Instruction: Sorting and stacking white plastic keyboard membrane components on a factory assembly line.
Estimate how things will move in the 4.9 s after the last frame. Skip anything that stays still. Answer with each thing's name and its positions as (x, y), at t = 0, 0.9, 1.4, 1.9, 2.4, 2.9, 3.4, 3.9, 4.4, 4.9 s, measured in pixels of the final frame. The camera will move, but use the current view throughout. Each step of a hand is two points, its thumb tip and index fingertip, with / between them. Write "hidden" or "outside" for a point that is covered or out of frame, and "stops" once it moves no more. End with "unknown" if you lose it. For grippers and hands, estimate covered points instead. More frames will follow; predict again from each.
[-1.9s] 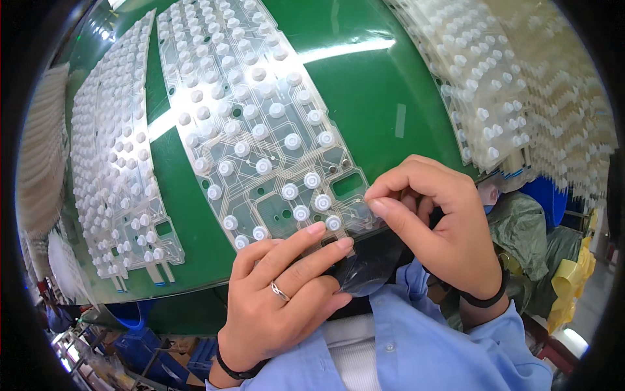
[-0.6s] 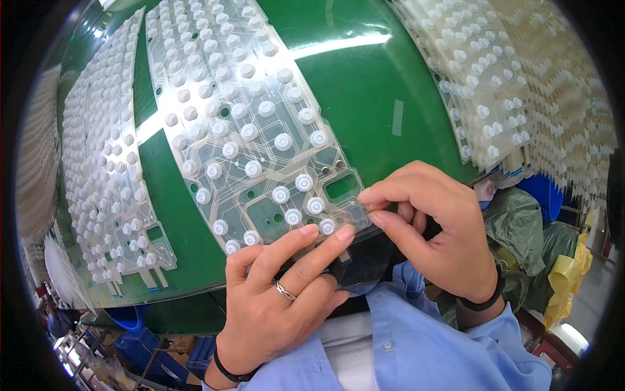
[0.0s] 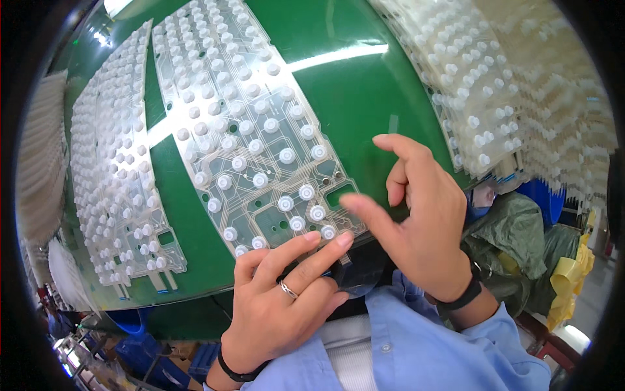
keyboard membrane with white domes: (250, 135) (250, 135) (250, 135) (115, 154) (127, 132) (104, 162) (114, 153) (130, 158) stops
keyboard membrane with white domes: hidden hidden hidden hidden hidden (219, 82) (243, 97) (222, 101) (207, 99) (219, 110)
clear backing film: (359, 269) (212, 266) (60, 274) stops
clear sheet of dotted stickers: hidden (70, 278) (70, 278) (70, 278) (70, 278) (70, 278) (70, 278) (70, 278) (78, 277) (216, 288)
left hand: (337, 300)/(316, 297) (182, 308)/(180, 301) (62, 294)/(57, 295) unknown
right hand: (362, 191)/(375, 150) (514, 147)/(507, 131) (528, 160)/(552, 150) (182, 306)/(143, 271) (199, 281)/(155, 239) (272, 387)/outside (293, 220)/(267, 174) (299, 206)/(267, 165) (299, 186)/(283, 156) (319, 233)/(286, 209)

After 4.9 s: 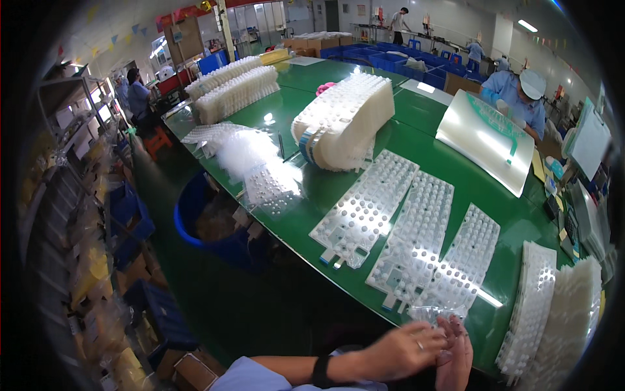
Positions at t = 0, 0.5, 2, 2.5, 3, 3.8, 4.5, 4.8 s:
clear sheet of dotted stickers: (435, 321) (423, 366) (429, 364) (436, 368) (435, 367) (432, 366) (437, 367) (433, 362)
small clear sticker: hidden hidden (451, 370) (457, 343) (454, 342) (453, 343) hidden hidden
left hand: (427, 356)/(439, 339) (407, 357)/(422, 338) (405, 361)/(407, 350) (412, 373)/(414, 363) (410, 374)/(412, 363) (409, 374)/(412, 363) (413, 370)/(410, 359) (409, 362)/(408, 354)
right hand: (458, 338)/(451, 324) (428, 370)/(454, 343) (453, 375)/(461, 368) (465, 346)/(465, 343) (461, 345)/(461, 342) (459, 348)/(462, 343) (459, 353)/(477, 334) (432, 379)/(444, 361)

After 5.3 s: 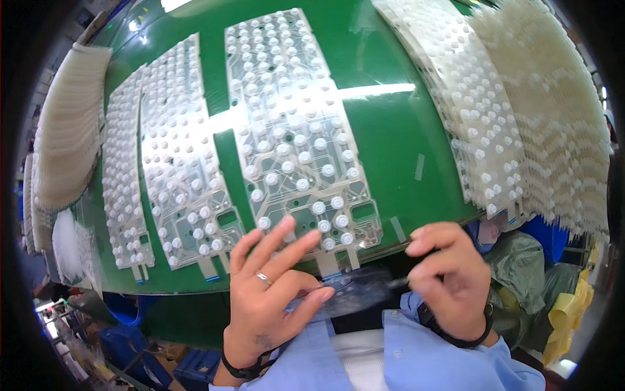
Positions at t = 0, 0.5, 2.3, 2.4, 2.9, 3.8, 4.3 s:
keyboard membrane with white domes: (182, 156) (182, 156) (204, 154) (213, 153) (221, 153) (228, 168) (228, 168)
keyboard membrane with white domes: (293, 135) (303, 142) (312, 106) (323, 102) (350, 108) stops
clear sheet of dotted stickers: (353, 291) (361, 298) (298, 307) (310, 311) (337, 325) (335, 303) (331, 304)
left hand: (324, 294)/(306, 293) (337, 311)/(316, 309) (268, 303)/(251, 297) (278, 300)/(260, 295) (326, 323)/(308, 318) (313, 315)/(293, 313) (313, 319)/(293, 314)
right hand: (406, 277)/(408, 267) (389, 212)/(389, 208) (363, 249)/(355, 201) (375, 240)/(368, 196) (349, 306)/(342, 297) (333, 239)/(330, 233) unknown

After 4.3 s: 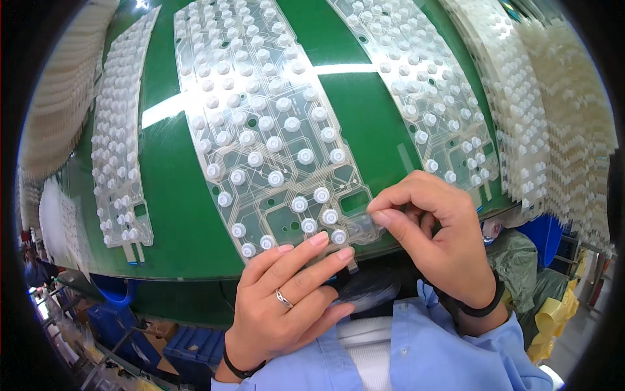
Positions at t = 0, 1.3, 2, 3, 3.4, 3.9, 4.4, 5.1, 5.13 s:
keyboard membrane with white domes: (259, 122) (259, 122) (273, 124) (269, 118) (269, 118) (375, 110) (413, 56) (428, 65) (428, 65)
keyboard membrane with white domes: (119, 132) (119, 132) (119, 132) (119, 132) (119, 132) (119, 132) (132, 107) (257, 59) (259, 59)
clear sheet of dotted stickers: (367, 290) (361, 307) (372, 302) (367, 302) (353, 300) (196, 310) hidden hidden hidden
left hand: (345, 307)/(323, 301) (345, 313)/(320, 314) (340, 307)/(316, 310) (344, 312)/(316, 312) (327, 310)/(296, 307) (150, 312)/(148, 298) (172, 251)/(169, 248) (349, 280)/(329, 278) (353, 289)/(334, 286)

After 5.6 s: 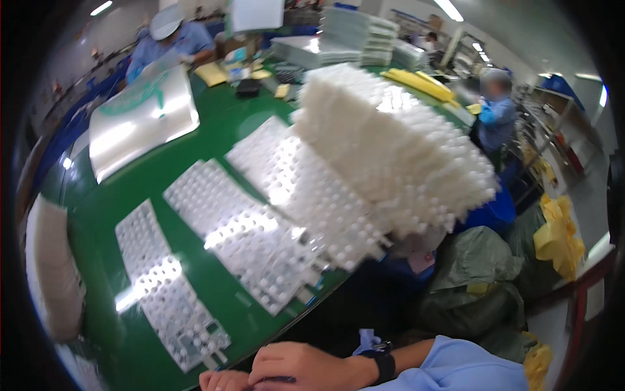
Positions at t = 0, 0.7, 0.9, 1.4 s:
keyboard membrane with white domes: (161, 283) (171, 288) (177, 290) (177, 290)
small clear sticker: hidden (261, 331) (257, 337) (248, 335)
left hand: (266, 386)/(251, 380) (259, 378)/(237, 381) (266, 383)/(246, 387) (273, 384)/(250, 387)
right hand: (265, 388)/(255, 379) (267, 325)/(264, 321) (260, 328)/(260, 324) (255, 328)/(254, 325)

